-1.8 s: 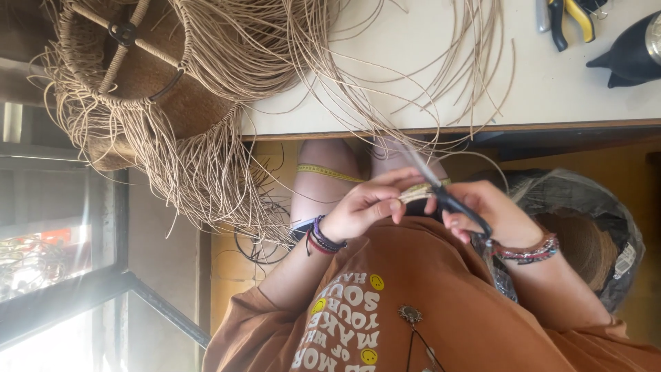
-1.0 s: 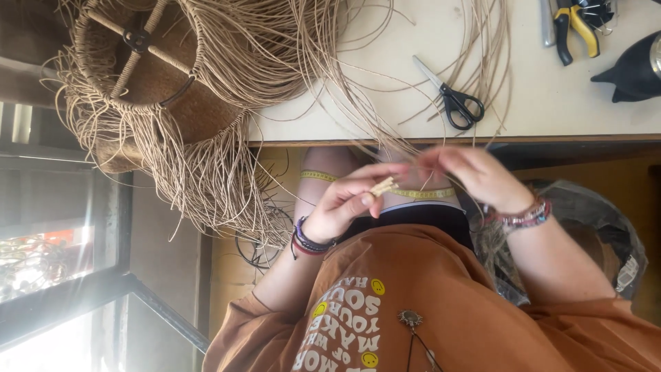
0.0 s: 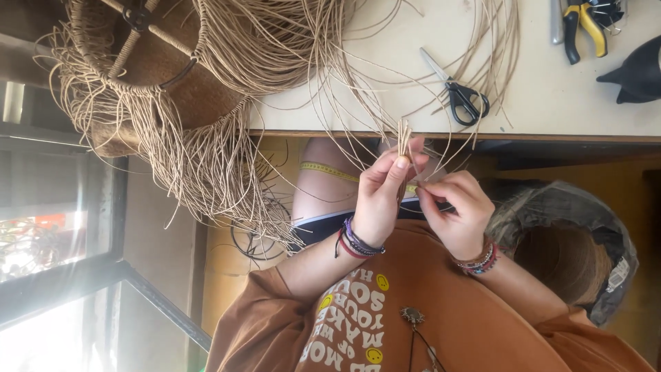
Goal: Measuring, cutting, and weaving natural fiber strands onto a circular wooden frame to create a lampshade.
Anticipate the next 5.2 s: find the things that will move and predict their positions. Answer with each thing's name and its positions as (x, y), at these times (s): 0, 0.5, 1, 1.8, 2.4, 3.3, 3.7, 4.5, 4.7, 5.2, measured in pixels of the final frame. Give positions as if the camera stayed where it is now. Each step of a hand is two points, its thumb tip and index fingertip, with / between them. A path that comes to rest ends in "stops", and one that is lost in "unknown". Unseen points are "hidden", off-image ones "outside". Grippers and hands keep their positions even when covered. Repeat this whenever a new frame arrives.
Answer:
bundle of tan fiber strands: (403, 147) (420, 157) (364, 194) (407, 211) (440, 212) (429, 207) (419, 193) (412, 176) (411, 169) (405, 161)
left hand: (404, 158)/(424, 161) (419, 163)/(435, 170) (253, 148)/(266, 138) (301, 206)/(320, 207) (447, 235)/(446, 184) (439, 233)/(431, 177) (353, 199)/(357, 199) (422, 175)/(415, 182) (416, 168)/(413, 178) (406, 163)/(404, 178)
right hand: (420, 185)/(421, 185) (417, 178)/(403, 172) (457, 210)/(447, 213) (503, 220)/(516, 228) (441, 224)/(457, 226) (436, 216)/(448, 213) (485, 198)/(501, 205) (497, 94)/(493, 93) (467, 103)/(468, 79) (458, 96)/(464, 77)

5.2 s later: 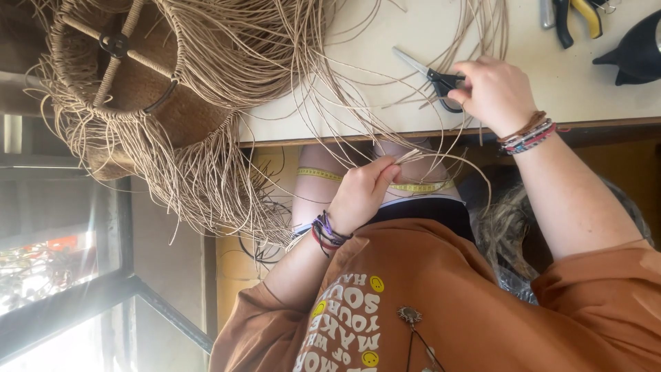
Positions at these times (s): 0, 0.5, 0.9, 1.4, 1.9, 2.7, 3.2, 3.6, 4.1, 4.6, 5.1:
black-handled scissors: (434, 77) (514, 61) (483, 210) (511, 211) (540, 143) (553, 86) stops
bundle of tan fiber strands: (393, 165) (391, 164) (426, 168) (470, 191) (471, 183) (458, 185) (466, 52) (364, 124) (346, 142) (375, 39) (398, 45)
left hand: (393, 167)/(393, 182) (392, 166)/(393, 185) (426, 171)/(430, 177) (470, 192)/(473, 186) (479, 186)/(478, 185) (436, 154)/(450, 159) (358, 203)/(369, 214) (364, 147)/(377, 165) (239, 52)/(262, 60) (300, 55)/(271, 22) (353, 94)/(367, 84)
right hand: (446, 91)/(451, 70) (500, 77)/(510, 50) (489, 251)/(471, 227) (489, 238)/(486, 210) (515, 170)/(541, 149) (404, 206)/(413, 229) (516, 133)/(514, 139) (363, 258)/(383, 228) (439, 180)/(457, 198) (443, 45)/(434, 53) (482, 48)/(413, 23)

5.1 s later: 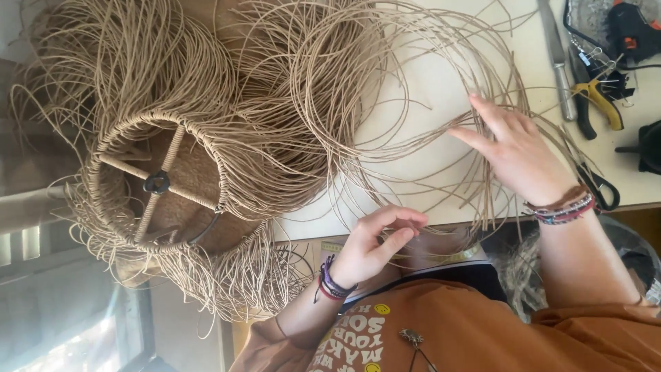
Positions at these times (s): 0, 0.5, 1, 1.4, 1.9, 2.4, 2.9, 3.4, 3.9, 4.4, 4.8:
single tan fiber strand: hidden hidden hidden (361, 197) (372, 249) (426, 314) (414, 288) (442, 284) (419, 351) outside outside
left hand: (411, 230)/(424, 219) (418, 276)/(431, 263) (376, 242)/(376, 228) (345, 145)/(362, 154) (343, 239)/(363, 249) (387, 269)/(398, 281) (405, 252)/(425, 234) (431, 304)/(432, 301) (343, 239)/(370, 244) (429, 280)/(435, 289) (417, 274)/(427, 273)
right hand: (519, 152)/(449, 128) (506, 199)/(483, 186) (466, 249)/(455, 241) (442, 273)/(430, 267) (484, 187)/(466, 189) (451, 237)/(448, 266) (409, 297)/(424, 313) (461, 230)/(421, 229) (415, 290)/(396, 303) (467, 256)/(437, 255) (442, 277)/(426, 287)

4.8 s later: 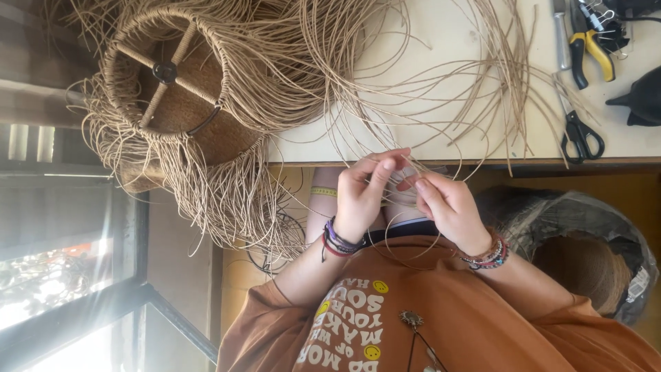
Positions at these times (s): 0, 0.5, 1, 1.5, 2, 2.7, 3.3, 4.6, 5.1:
single tan fiber strand: (409, 260) (417, 267) (416, 262) (434, 219) (391, 194) (410, 184) (413, 187) (383, 198) (377, 200)
left hand: (393, 158)/(404, 163) (415, 175)/(440, 166) (383, 160)/(409, 161) (442, 223)/(417, 153) (295, 212)/(308, 215) (350, 198)/(358, 198) (350, 191)/(354, 192) (320, 245)/(326, 248) (290, 226)/(253, 186)
right hand: (419, 179)/(404, 191) (418, 194)/(404, 222) (433, 188)/(423, 205) (437, 203)/(432, 201) (474, 200)/(466, 193) (465, 190)/(458, 185) (468, 192)/(481, 194) (440, 180)/(430, 181) (354, 142)/(340, 144)

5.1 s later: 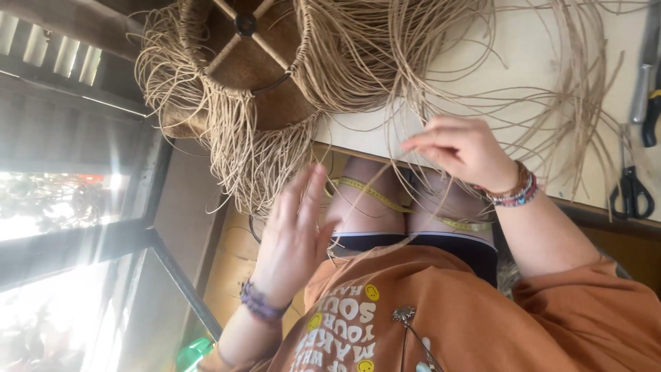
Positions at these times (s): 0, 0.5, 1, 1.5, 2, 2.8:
single tan fiber strand: (429, 212) (262, 71) (306, 115) (290, 88) (275, 88) (291, 100)
left hand: (341, 217)/(320, 169) (290, 125)/(276, 94) (316, 139)/(319, 143) (287, 74)/(294, 81) (271, 89)/(265, 67) (279, 142)/(286, 133)
right hand: (419, 149)/(406, 148) (280, 64)/(276, 62) (317, 105)/(305, 100) (314, 101)/(305, 89) (304, 97)/(296, 96) (305, 114)/(297, 121)

